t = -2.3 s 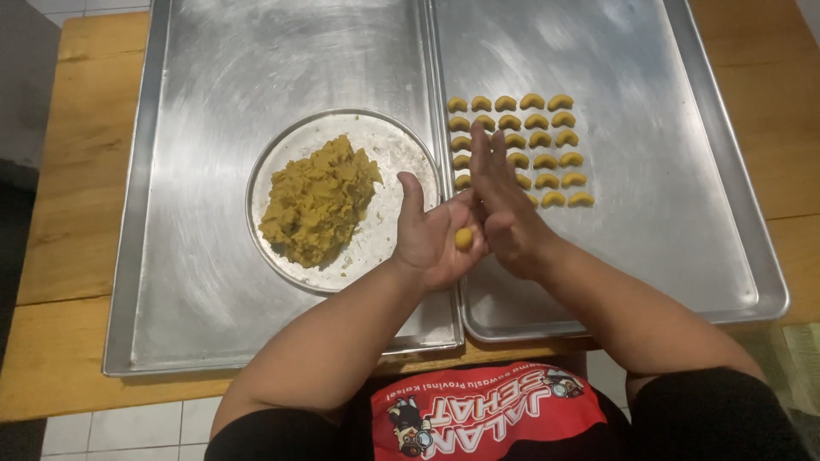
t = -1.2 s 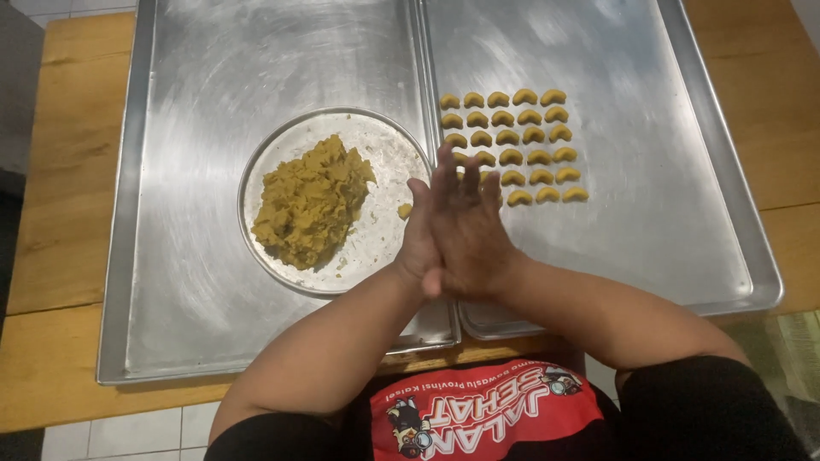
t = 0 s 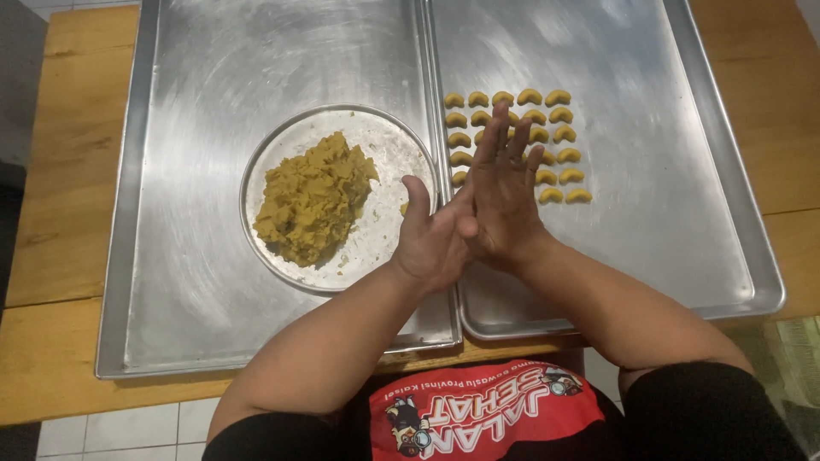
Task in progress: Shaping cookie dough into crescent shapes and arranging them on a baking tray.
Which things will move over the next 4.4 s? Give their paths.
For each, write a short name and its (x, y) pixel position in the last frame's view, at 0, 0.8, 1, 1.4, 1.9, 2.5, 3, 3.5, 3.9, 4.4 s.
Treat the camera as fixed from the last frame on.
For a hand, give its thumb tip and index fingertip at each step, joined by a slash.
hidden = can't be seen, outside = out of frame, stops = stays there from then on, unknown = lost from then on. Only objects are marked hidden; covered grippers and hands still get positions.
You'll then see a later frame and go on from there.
yellow cookie dough piece: hidden hidden (461, 234) hidden hidden hidden hidden (456, 230) (446, 215) (447, 204)
left hand: (380, 177)/(503, 154) (397, 177)/(477, 156) (391, 187)/(496, 168) (389, 185)/(496, 164) (386, 183)/(500, 166) (389, 193)/(481, 188) (393, 173)/(501, 163) (388, 187)/(495, 185) (366, 174)/(461, 160) (366, 174)/(429, 154)
right hand: (458, 236)/(493, 123) (434, 306)/(446, 180) (450, 257)/(482, 135) (450, 263)/(478, 138) (447, 262)/(479, 140) (458, 231)/(495, 118) (451, 246)/(490, 129) (436, 256)/(471, 137) (472, 193)/(479, 151) (444, 213)/(441, 191)

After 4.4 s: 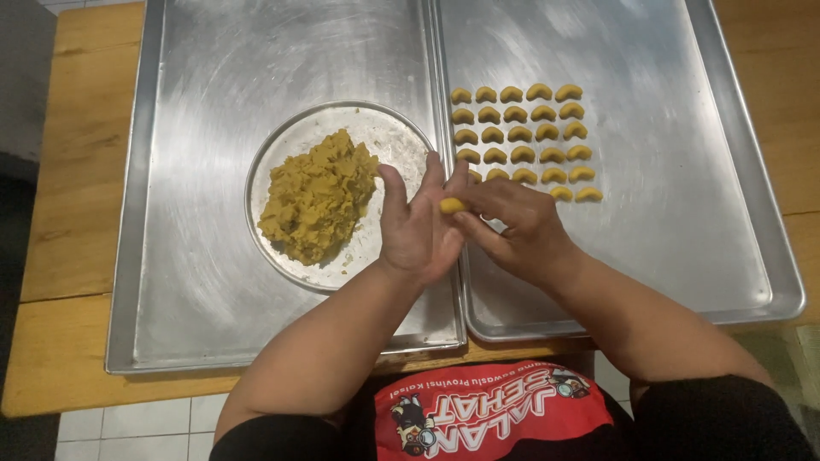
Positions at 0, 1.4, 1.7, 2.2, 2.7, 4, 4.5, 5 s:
yellow cookie dough piece: (452, 205) (610, 91) (595, 87) (591, 90) hidden (597, 85) (585, 90) (560, 89)
yellow dough crescent: (569, 91) (569, 91) (569, 91) (569, 91) (569, 91) (550, 161) (553, 167) (555, 169)
left hand: (370, 173)/(436, 152) (608, 194)/(604, 178) (602, 200)/(599, 184) (607, 201)/(604, 189) (607, 203)/(606, 191) (553, 155)/(553, 142) (556, 158)/(558, 148) (557, 160)/(561, 150)
right hand: (449, 214)/(447, 191) (612, 98)/(616, 87) (599, 91)/(600, 79) (598, 94)/(599, 81) (592, 86)/(591, 72) (603, 92)/(599, 77) (590, 91)/(585, 78) (565, 90)/(561, 78)

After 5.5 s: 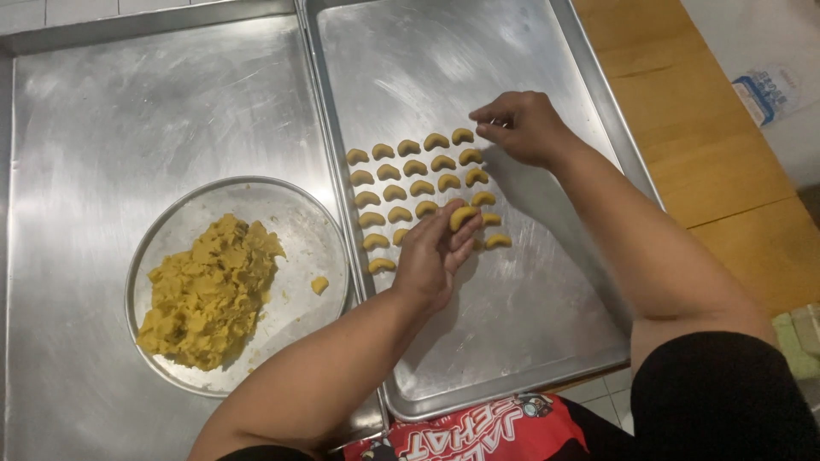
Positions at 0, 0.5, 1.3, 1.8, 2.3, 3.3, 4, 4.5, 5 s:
yellow dough crescent: (463, 215) (471, 218) (430, 257) hidden hidden hidden (446, 256) (456, 263) (468, 260)
left hand: (443, 211)/(459, 201) (465, 225)/(473, 204) (396, 202)/(456, 190) (360, 216)/(487, 196) (413, 302)/(486, 203) (387, 217)/(495, 206) (391, 210)/(480, 211) (392, 221)/(466, 209) (446, 240)/(452, 205)
right hand: (483, 129)/(476, 115) (484, 239)/(469, 214) (433, 287)/(416, 267) (430, 296)/(445, 171) (418, 324)/(459, 192) (432, 306)/(465, 188) (500, 246)/(494, 145) (456, 283)/(459, 257) (466, 268)/(467, 251)

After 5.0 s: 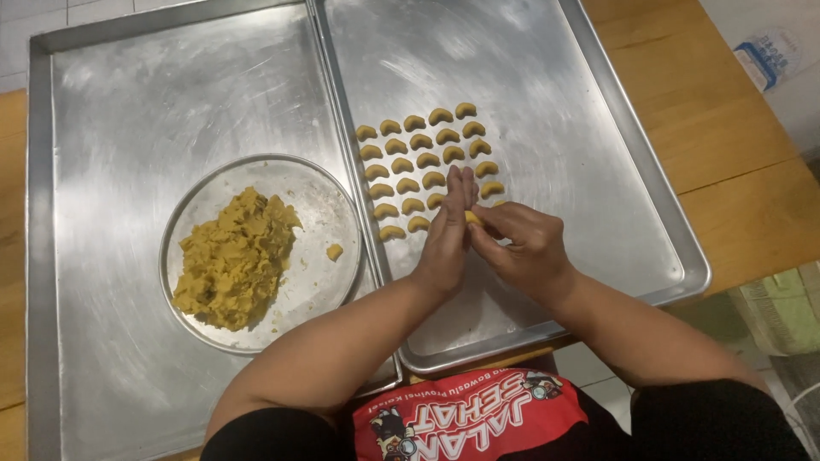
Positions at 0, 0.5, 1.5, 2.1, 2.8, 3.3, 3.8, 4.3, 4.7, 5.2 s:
yellow dough crescent: (471, 218) (466, 216) (488, 103) stops
small yellow dough lump: (334, 252) (334, 252) (334, 252) (334, 252) hidden hidden hidden hidden (289, 239) (266, 245)
left hand: (450, 194)/(456, 168) (441, 190)/(446, 169) (493, 213)/(499, 198) (500, 219)/(504, 201) (321, 196)/(326, 166) (219, 219)/(221, 192) (235, 220)/(241, 198) (232, 218)/(239, 198) (234, 216)/(266, 196) (186, 214)/(198, 197)
right hand: (469, 223)/(470, 207) (472, 218)/(466, 205) (497, 104)/(495, 94) (511, 104)/(505, 97) (428, 161)/(417, 152) (339, 253)/(324, 249) (290, 222)/(283, 207) (299, 215)/(298, 217) (293, 243)/(273, 231) (307, 228)/(301, 217)

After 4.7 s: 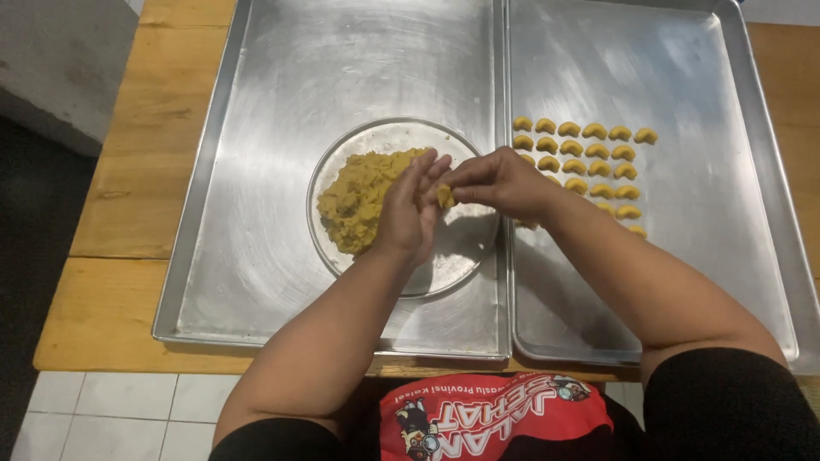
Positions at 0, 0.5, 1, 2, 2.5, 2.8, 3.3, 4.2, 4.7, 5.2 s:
small yellow dough lump: (445, 196) (425, 194) (404, 192) hidden hidden hidden hidden hidden hidden hidden
left hand: (416, 158)/(434, 151) (382, 142)/(386, 131) (353, 142)/(422, 130) (427, 158)/(507, 164) (486, 164)/(571, 188) (465, 163)/(532, 169) (495, 166)/(556, 169) (495, 166)/(562, 179) (504, 235)/(495, 179) (471, 169)/(547, 172)
right hand: (454, 200)/(439, 183) (450, 193)/(448, 181) (445, 191)/(445, 188) (494, 293)/(480, 184) (520, 226)/(541, 152) (492, 271)/(492, 203) (517, 200)/(526, 147) (505, 222)/(518, 159) (523, 226)/(520, 163) (479, 299)/(471, 219)

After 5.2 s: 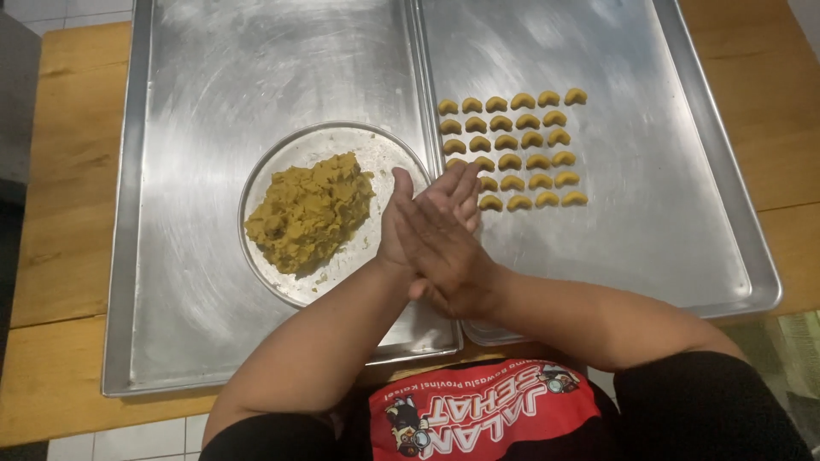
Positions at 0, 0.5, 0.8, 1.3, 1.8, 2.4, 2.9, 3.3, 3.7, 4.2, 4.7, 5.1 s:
left hand: (391, 168)/(468, 159) (395, 170)/(457, 164) (404, 183)/(451, 167) (405, 173)/(476, 164) (415, 171)/(486, 170) (399, 176)/(468, 184) (386, 176)/(494, 181) (388, 171)/(477, 175) (408, 179)/(473, 179) (385, 191)/(493, 179) (406, 195)/(484, 160) (402, 198)/(486, 159)
right hand: (408, 304)/(390, 222) (424, 232)/(419, 176) (419, 263)/(408, 199) (434, 224)/(431, 170) (432, 211)/(438, 148) (424, 276)/(413, 195) (435, 305)/(435, 182) (430, 319)/(435, 193) (421, 327)/(432, 200) (474, 227)/(490, 120) (464, 219)/(504, 117) (473, 222)/(507, 120)

